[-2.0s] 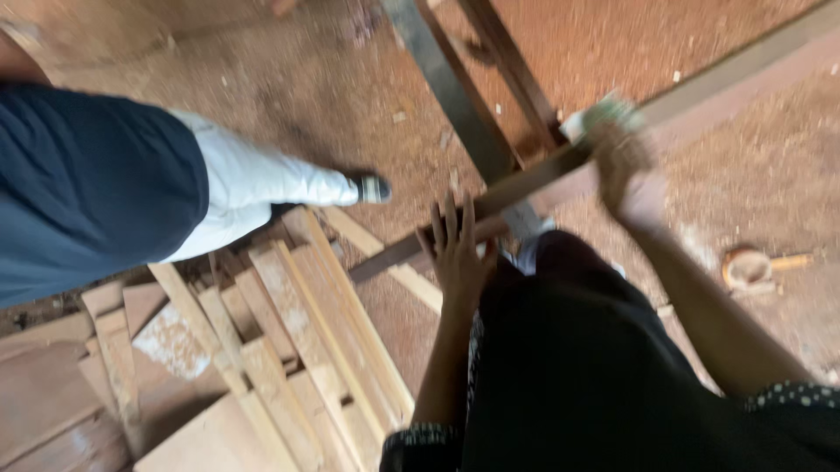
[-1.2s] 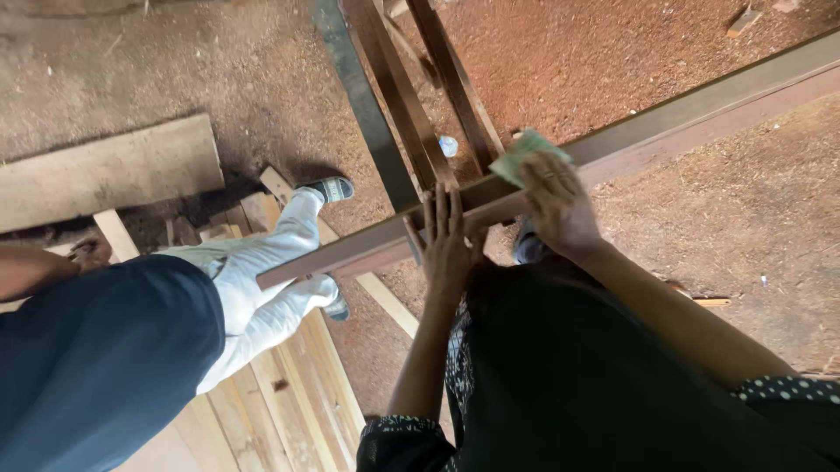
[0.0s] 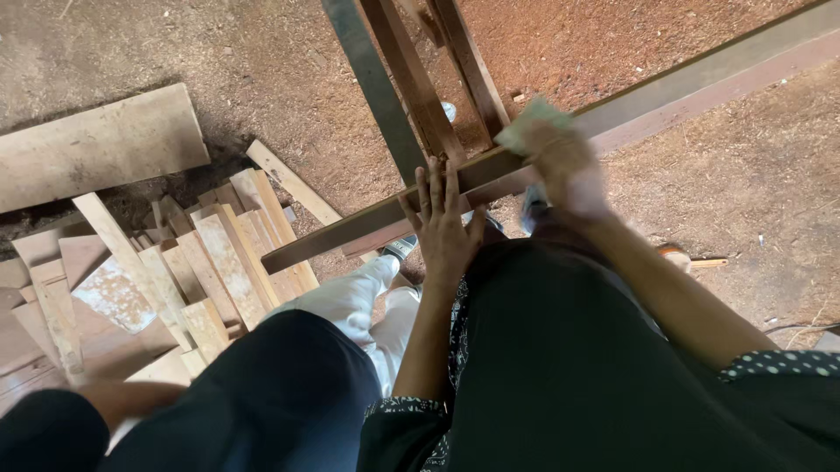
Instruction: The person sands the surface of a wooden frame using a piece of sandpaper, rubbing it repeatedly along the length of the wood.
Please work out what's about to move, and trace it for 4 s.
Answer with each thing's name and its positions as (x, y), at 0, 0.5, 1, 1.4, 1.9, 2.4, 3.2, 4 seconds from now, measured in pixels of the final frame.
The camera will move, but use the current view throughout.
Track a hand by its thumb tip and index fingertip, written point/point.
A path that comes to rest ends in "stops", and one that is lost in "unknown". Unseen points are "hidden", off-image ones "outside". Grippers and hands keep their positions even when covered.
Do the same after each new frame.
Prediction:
green folded sandpaper: (532, 126) (612, 101) (550, 122) (582, 102) (556, 115) (580, 108) (591, 102) (563, 133)
left hand: (485, 205)/(448, 163) (512, 198)/(479, 145) (522, 192)/(490, 140) (520, 191)/(492, 139) (518, 185)/(494, 135) (516, 186)/(498, 136) (519, 183)/(502, 134) (525, 180)/(499, 130)
right hand: (536, 170)/(519, 147) (591, 145)/(596, 108) (562, 150)/(558, 122) (580, 120)/(574, 114) (556, 129)/(552, 127) (578, 106)/(580, 120) (598, 122)/(587, 106) (563, 158)/(559, 129)

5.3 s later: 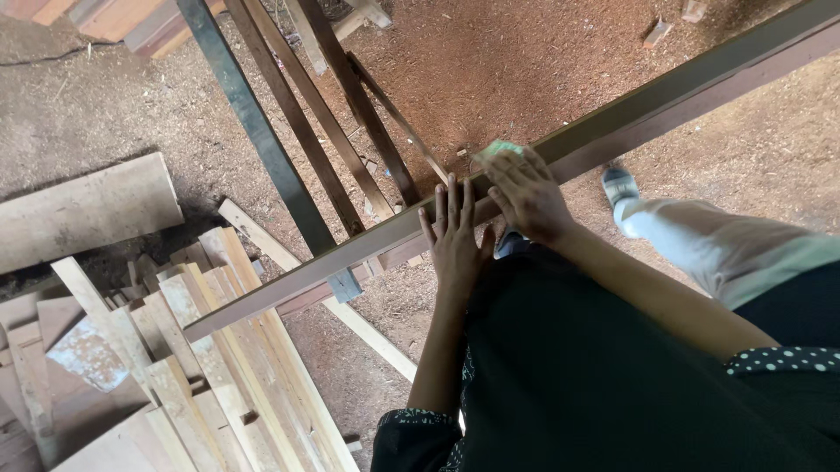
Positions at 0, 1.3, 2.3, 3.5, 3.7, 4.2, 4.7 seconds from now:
green folded sandpaper: (501, 156) (518, 147) (639, 81) (687, 61) (745, 30) outside (792, 2)
left hand: (496, 229)/(468, 183) (497, 229)/(473, 176) (517, 214)/(492, 161) (618, 176)/(603, 115) (631, 172)/(614, 110) (693, 134)/(678, 72) (729, 105)/(709, 48)
right hand: (498, 186)/(495, 155) (523, 163)/(514, 137) (626, 108)/(629, 87) (683, 84)/(668, 74) (727, 59)/(714, 45) outside (809, 18)/(796, 8)

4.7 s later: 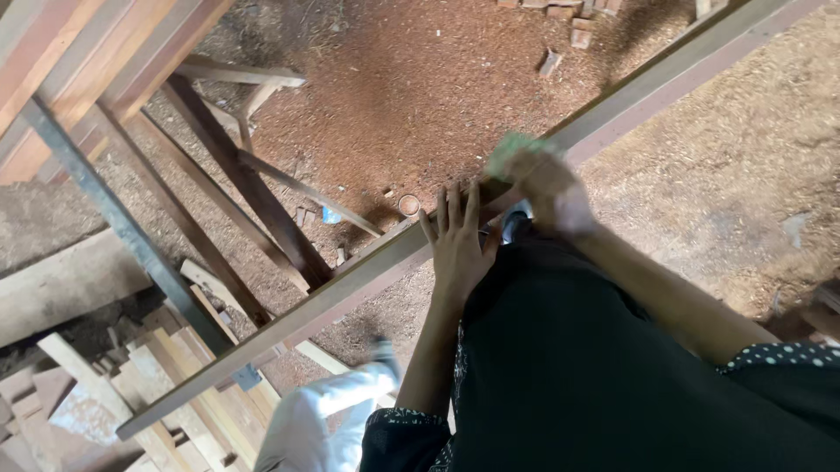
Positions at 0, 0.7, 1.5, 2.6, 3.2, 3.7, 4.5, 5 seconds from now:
green folded sandpaper: (517, 153) (600, 99) (705, 14) outside (721, 13) (700, 26) outside outside
left hand: (501, 224)/(474, 182) (512, 225)/(483, 174) (594, 164)/(567, 113) (631, 160)/(602, 103) (694, 113)/(653, 66) (695, 111)/(668, 55) (721, 102)/(689, 40) (779, 73)/(766, 1)
right hand: (532, 166)/(521, 157) (585, 138)/(573, 118) (666, 42)/(659, 41) (717, 33)/(697, 30) (722, 54)/(704, 25) (708, 50)/(690, 35) outside outside

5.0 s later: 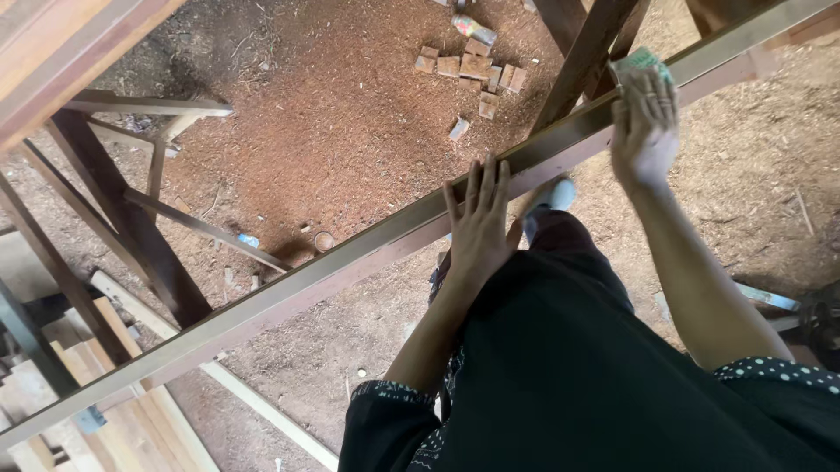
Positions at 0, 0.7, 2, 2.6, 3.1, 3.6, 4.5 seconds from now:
green folded sandpaper: (640, 71) (638, 85) outside outside outside outside outside
left hand: (524, 216)/(500, 163) (613, 166)/(601, 109) (713, 102)/(698, 46) (803, 42)/outside outside/(758, 10) outside/(765, 4) outside
right hand: (606, 91)/(597, 81) (648, 110)/(637, 86) (821, 39)/(797, 9) outside outside outside outside

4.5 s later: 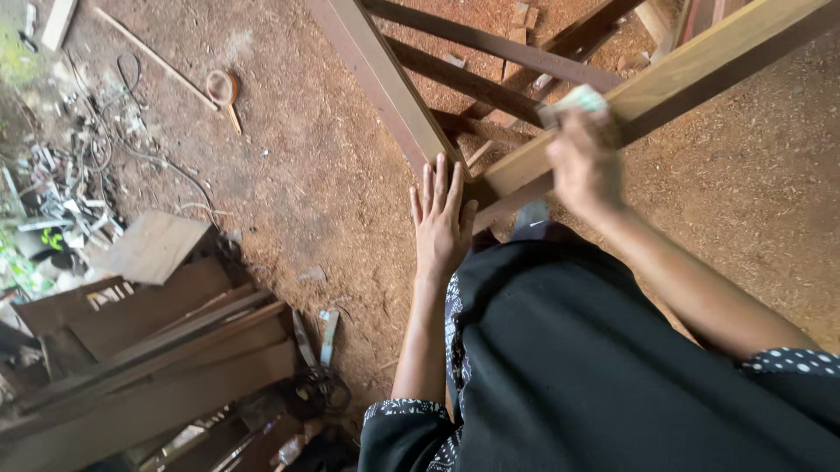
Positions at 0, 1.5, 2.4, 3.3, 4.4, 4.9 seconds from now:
green folded sandpaper: (575, 106) (478, 180) (607, 112) (590, 91) (709, 5) (710, 1)
left hand: (473, 201)/(456, 162) (479, 257)/(438, 214) (521, 225)/(484, 186) (539, 213)/(509, 164) (591, 166)/(561, 119) (594, 167)/(559, 121)
right hand: (556, 134)/(552, 120) (482, 212)/(473, 192) (585, 160)/(585, 124) (577, 136)/(561, 117) (694, 33)/(676, 22) (676, 46)/(662, 42)

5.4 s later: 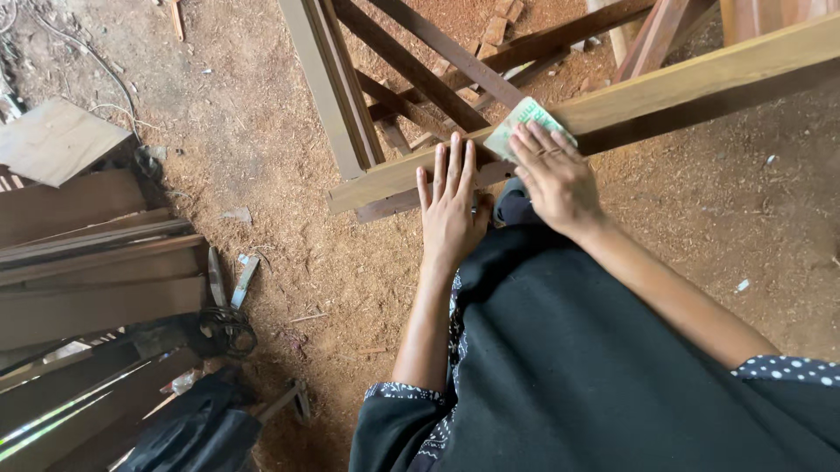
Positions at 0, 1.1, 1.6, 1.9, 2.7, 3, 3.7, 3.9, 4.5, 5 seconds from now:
green folded sandpaper: (525, 128) (520, 135) (612, 96) (550, 128) (626, 90) (629, 94) (682, 58) (763, 22) (689, 53) (581, 113)
left hand: (485, 203)/(466, 147) (496, 203)/(477, 144) (498, 208)/(479, 146) (494, 208)/(481, 145) (560, 200)/(542, 133) (586, 190)/(565, 124) (588, 172)/(571, 112) (577, 180)/(557, 118) (535, 186)/(491, 129) (540, 202)/(524, 136)
right hand: (535, 157)/(530, 134) (527, 166)/(524, 138) (575, 141)/(581, 114) (557, 155)/(557, 129) (614, 124)/(622, 89) (637, 127)/(645, 91) (693, 91)/(703, 60) (740, 59)/(732, 44) (656, 97)/(654, 86) (573, 152)/(575, 123)

